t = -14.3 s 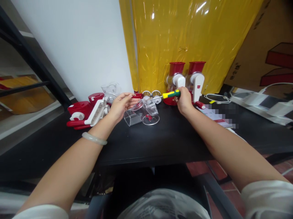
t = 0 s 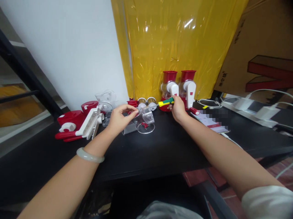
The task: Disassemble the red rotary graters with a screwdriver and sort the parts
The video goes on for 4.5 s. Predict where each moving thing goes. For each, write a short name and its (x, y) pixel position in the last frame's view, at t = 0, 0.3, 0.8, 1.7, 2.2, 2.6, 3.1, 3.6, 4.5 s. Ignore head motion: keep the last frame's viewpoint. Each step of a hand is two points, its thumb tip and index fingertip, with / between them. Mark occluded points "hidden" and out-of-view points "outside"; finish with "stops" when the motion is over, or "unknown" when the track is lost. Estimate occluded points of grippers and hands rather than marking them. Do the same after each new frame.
left hand: (138, 112)/(136, 111) (139, 111)/(135, 111) (136, 109)/(136, 109) (130, 109)/(130, 102) (133, 109)/(129, 99) stops

